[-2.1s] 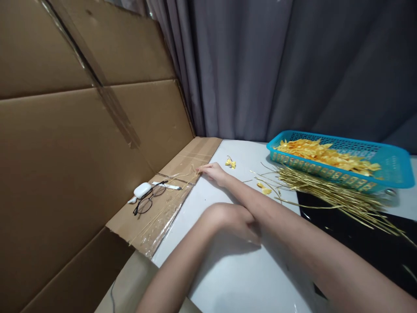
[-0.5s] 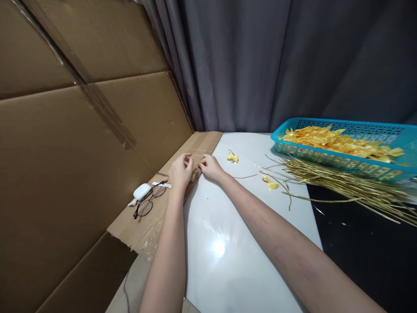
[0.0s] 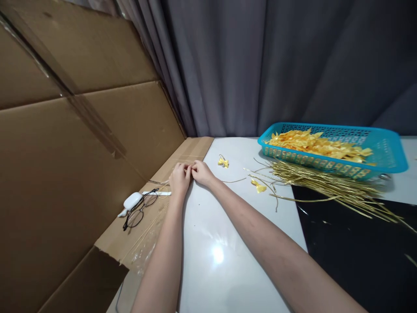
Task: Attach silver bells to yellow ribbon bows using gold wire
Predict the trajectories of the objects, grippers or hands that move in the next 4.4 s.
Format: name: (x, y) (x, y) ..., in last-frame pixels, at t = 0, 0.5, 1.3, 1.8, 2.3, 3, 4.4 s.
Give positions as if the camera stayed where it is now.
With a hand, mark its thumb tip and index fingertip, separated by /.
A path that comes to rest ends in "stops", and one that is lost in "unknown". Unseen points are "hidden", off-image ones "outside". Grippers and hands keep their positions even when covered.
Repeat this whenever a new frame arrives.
gold wire: hidden hidden (186, 171) (187, 171) (186, 170) (175, 151) (186, 146)
left hand: (191, 166)/(189, 168) (193, 166)/(191, 167) (180, 164)/(178, 163) (183, 170)/(179, 171) (180, 168)/(180, 171) (168, 149)/(167, 150) (184, 153)/(185, 156)
right hand: (186, 169)/(187, 166) (188, 167)/(190, 164) (189, 167)/(191, 166) (189, 167)/(191, 166) (189, 167)/(191, 166) (184, 156)/(179, 150) (189, 133)/(189, 136)

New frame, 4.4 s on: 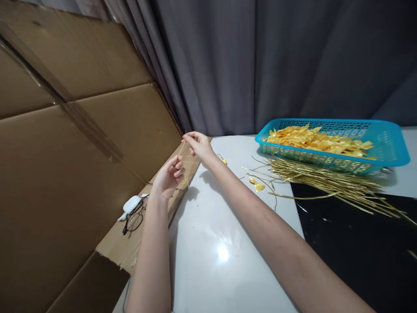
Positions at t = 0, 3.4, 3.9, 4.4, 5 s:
gold wire: (181, 149) (352, 247) (379, 254) (373, 253) (379, 255)
right hand: (184, 135)/(184, 138) outside outside outside outside

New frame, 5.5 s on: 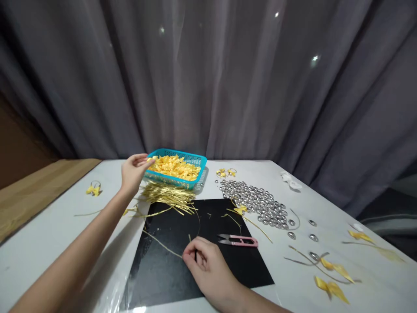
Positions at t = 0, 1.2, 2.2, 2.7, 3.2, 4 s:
gold wire: (158, 242) (167, 252) (170, 254) (170, 254) (175, 254) (169, 263)
yellow ribbon bow: (154, 159) (174, 231) (178, 240) (179, 239) (179, 245) (179, 237)
left hand: (157, 162)/(151, 160) (170, 230)/(164, 225) (176, 235)/(173, 241) (179, 236)/(175, 240) (181, 238)/(177, 246) (178, 231)/(173, 238)
right hand: (185, 257)/(185, 264) (182, 242)/(178, 233) (180, 234)/(184, 234) (180, 236)/(183, 237) stops

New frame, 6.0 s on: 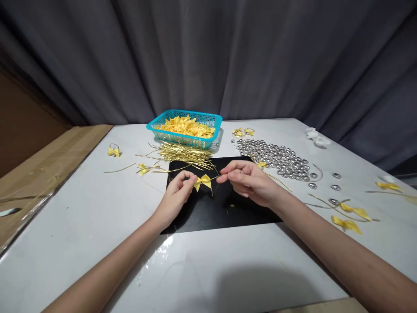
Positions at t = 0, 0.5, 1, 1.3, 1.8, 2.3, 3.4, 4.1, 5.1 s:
gold wire: (207, 181) (228, 171) (211, 190) (214, 192) (215, 183) (207, 208) stops
yellow ribbon bow: (202, 183) (200, 186) (193, 179) (194, 181) (197, 181) (208, 190) (209, 193) stops
left hand: (198, 175)/(194, 182) (199, 178)/(195, 185) (192, 173)/(189, 179) (192, 176)/(188, 175) (202, 180)/(199, 179) (211, 191)/(208, 187) (212, 194)/(207, 191) stops
right hand: (228, 174)/(223, 174) (288, 123)/(269, 122) (225, 169)/(228, 169) (234, 168)/(229, 170) (238, 169)/(232, 168) (223, 193)/(215, 192) (222, 196)/(214, 198) stops

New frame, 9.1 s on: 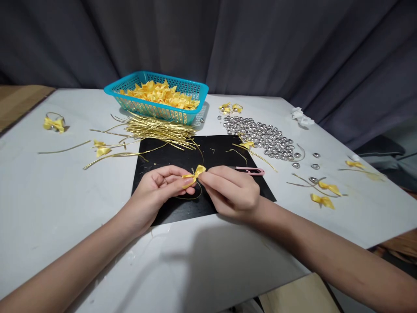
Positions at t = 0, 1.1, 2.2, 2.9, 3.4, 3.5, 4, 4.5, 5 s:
gold wire: (191, 198) (196, 196) hidden (195, 196) (200, 190) (200, 191) (196, 173) (196, 173) (200, 190)
left hand: (197, 179)/(192, 179) (186, 197)/(205, 184) (181, 200)/(199, 189) (194, 182)/(194, 182) (197, 177)/(194, 184) (197, 177)/(195, 184) (200, 183)/(203, 190) (200, 182)/(202, 190) (195, 176)/(194, 183)
right hand: (208, 183)/(197, 184) (207, 185)/(195, 186) (204, 185)/(196, 192) (204, 180)/(199, 179) (213, 176)/(207, 179) (218, 171)/(216, 176) (210, 176)/(205, 183) (208, 177)/(204, 183) (209, 180)/(205, 188)

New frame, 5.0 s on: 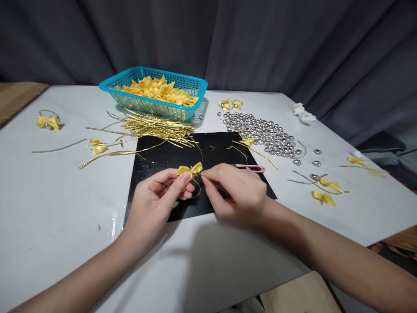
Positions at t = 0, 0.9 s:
yellow ribbon bow: (190, 170) (193, 181)
left hand: (193, 175)/(193, 182) (179, 197)/(190, 189)
right hand: (208, 178)/(204, 187) (203, 188)/(198, 195)

